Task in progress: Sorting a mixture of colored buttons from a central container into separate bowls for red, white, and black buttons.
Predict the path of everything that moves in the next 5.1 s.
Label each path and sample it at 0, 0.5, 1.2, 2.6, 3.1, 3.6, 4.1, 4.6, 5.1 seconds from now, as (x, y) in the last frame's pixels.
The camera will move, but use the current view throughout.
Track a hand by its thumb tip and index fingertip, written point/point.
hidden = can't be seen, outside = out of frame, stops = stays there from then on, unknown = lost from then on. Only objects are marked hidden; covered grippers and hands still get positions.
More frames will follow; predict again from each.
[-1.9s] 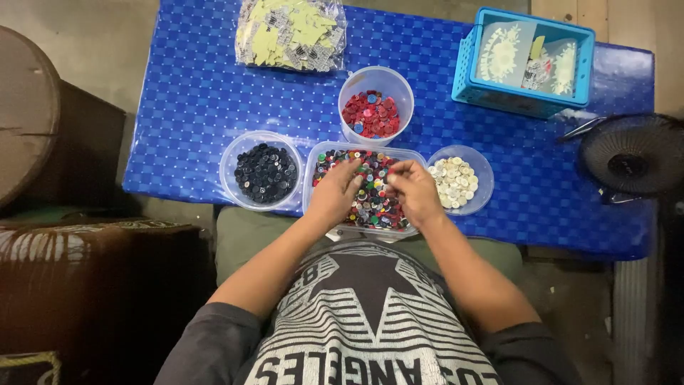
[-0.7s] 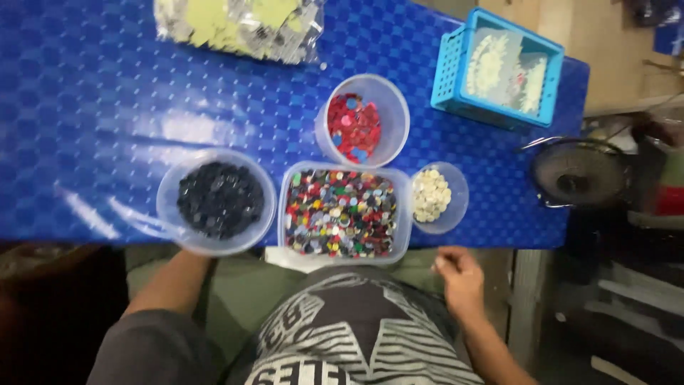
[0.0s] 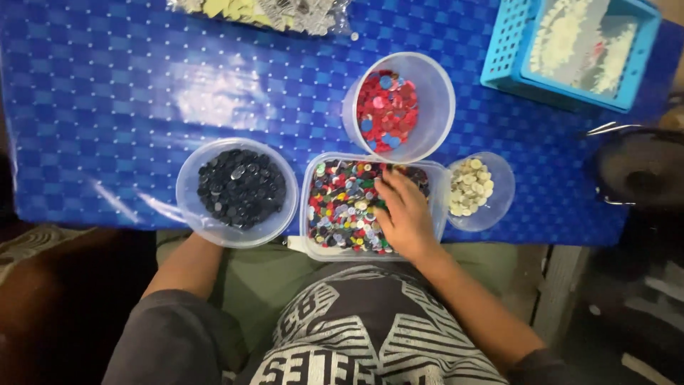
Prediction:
handful of mixed buttons: hidden hidden (379, 233) (367, 236) (367, 230) (370, 237) (364, 227) stops
left hand: (286, 223)/(276, 217) (269, 239)/(258, 233) (378, 210)/(380, 208) (340, 200)/(384, 200) (336, 196)/(384, 198) (347, 202)/(388, 206) (339, 196)/(378, 196) (337, 197)/(374, 194) (331, 199)/(373, 195)
right hand: (374, 204)/(375, 183) (358, 209)/(358, 188) (433, 212)/(409, 200) (378, 243)/(382, 239) (385, 243)/(385, 244) (386, 236)/(385, 237) (378, 242)/(378, 241) (371, 224)/(379, 220) (387, 216)/(386, 208)

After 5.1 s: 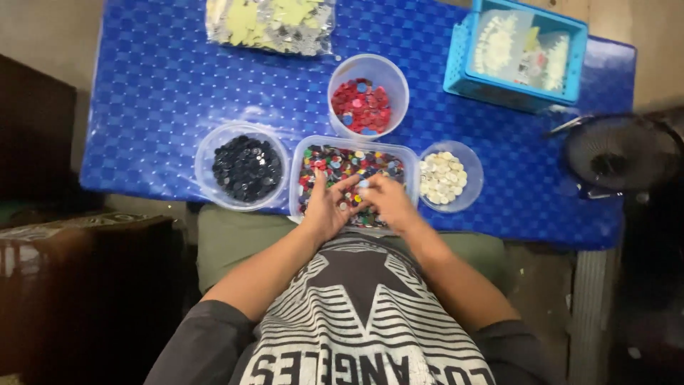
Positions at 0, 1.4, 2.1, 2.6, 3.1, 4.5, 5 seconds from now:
right hand: (366, 192)/(365, 185) (371, 172)/(364, 165) (375, 198)/(373, 190) (365, 196)/(364, 193) (366, 185)/(365, 186) (354, 192)/(355, 192) (351, 194)/(353, 194)

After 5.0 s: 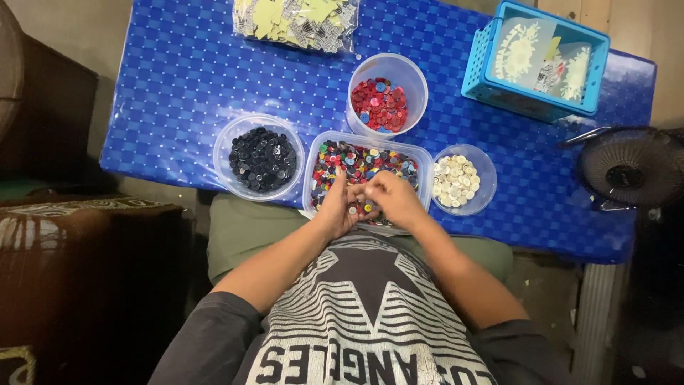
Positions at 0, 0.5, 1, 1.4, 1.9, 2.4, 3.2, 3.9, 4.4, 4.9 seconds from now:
left hand: (335, 171)/(373, 187) (331, 168)/(373, 184) (331, 167)/(373, 182) (332, 168)/(373, 182) (322, 165)/(370, 173) (327, 166)/(374, 175) (325, 165)/(368, 174) (326, 165)/(375, 174) stops
right hand: (365, 191)/(367, 191) (406, 123)/(407, 122) (420, 97)/(416, 111) (337, 119)/(330, 112) (370, 187)/(362, 178) (360, 196)/(363, 196) (344, 174)/(338, 166) (363, 192)/(357, 191) (372, 188)/(366, 188) (408, 122)/(403, 121)

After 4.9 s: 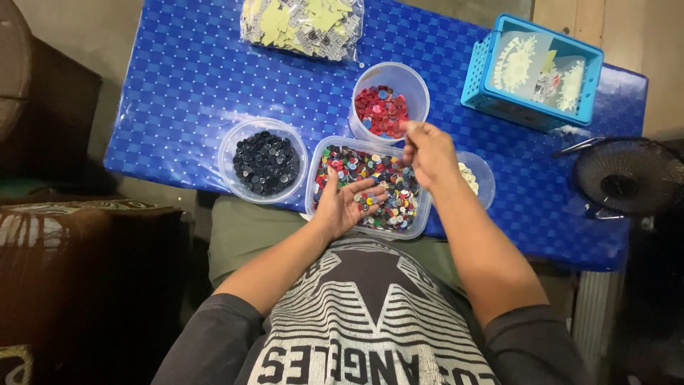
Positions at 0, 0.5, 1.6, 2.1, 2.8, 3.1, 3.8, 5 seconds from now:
handful of mixed buttons: (364, 201) (362, 201) (366, 202) (365, 201) (365, 201) (359, 197) hidden (306, 222)
red button: hidden hidden (372, 194) hidden hidden hidden hidden (286, 134)
left hand: (327, 169)/(375, 180) (325, 167)/(373, 179) (331, 167)/(378, 179) (327, 168)/(374, 179) (324, 168)/(373, 175) (326, 169)/(371, 175) (330, 167)/(365, 174) (310, 201)/(320, 215)
right hand: (410, 128)/(404, 126) (345, 159)/(337, 138) (375, 194)/(372, 187) (380, 189)/(379, 182) (380, 198)/(376, 192) (358, 206)/(362, 203) (326, 166)/(319, 150) (276, 167)/(280, 168)

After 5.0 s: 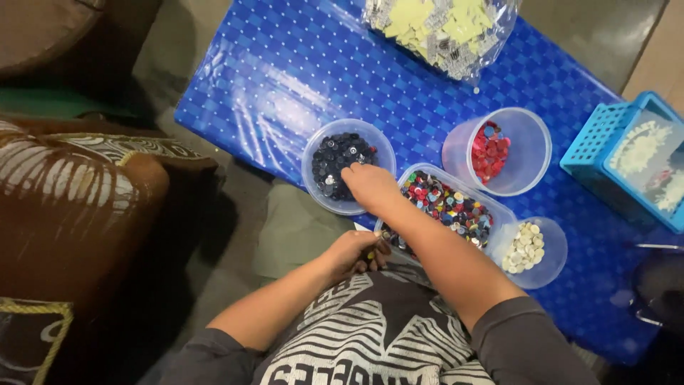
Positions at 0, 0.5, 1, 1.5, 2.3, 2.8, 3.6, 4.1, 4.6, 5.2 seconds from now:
handful of mixed buttons: (371, 255) (369, 254) (370, 254) (369, 256) (363, 259) (367, 250) (379, 258) (392, 229) (433, 240) (460, 246)
left hand: (383, 235)/(387, 251) (381, 235)/(390, 251) (381, 234)/(389, 249) (382, 235)/(390, 250) (375, 237)/(383, 252) (381, 233)/(389, 247) (393, 242)/(398, 254) (402, 211)/(410, 218) (413, 201)/(450, 221) (427, 203)/(479, 224)
right hand: (351, 182)/(354, 183) (367, 165)/(366, 161) (359, 185)/(362, 186) (382, 149)/(380, 144) (363, 153)/(365, 157) (360, 173)/(367, 171) (370, 167)/(376, 167) (443, 243)/(439, 237) (576, 223)/(549, 205) (481, 271)/(486, 263)

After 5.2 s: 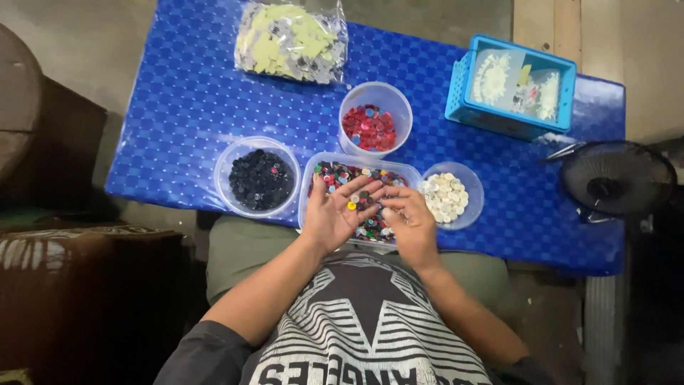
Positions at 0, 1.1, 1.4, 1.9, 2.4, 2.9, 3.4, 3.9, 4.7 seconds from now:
handful of mixed buttons: (359, 201) (363, 217) (359, 215) (359, 213) (358, 217) (350, 215) hidden hidden hidden
red button: hidden hidden hidden hidden hidden (388, 210) (396, 156) hidden hidden
left hand: (314, 174)/(367, 177) (329, 187)/(373, 195) (331, 186)/(369, 194) (326, 181)/(372, 190) (328, 188)/(372, 197) (324, 184)/(367, 195) (349, 199)/(359, 205) (291, 178)/(291, 170) (272, 173)/(270, 170)
right hand: (379, 213)/(379, 204) (382, 210)/(373, 206) (369, 210)/(368, 207) (388, 211)/(385, 206) (362, 216)/(365, 217) (393, 208)/(391, 212) (402, 158)/(395, 155) (410, 203)/(395, 201) (402, 176)/(387, 153)

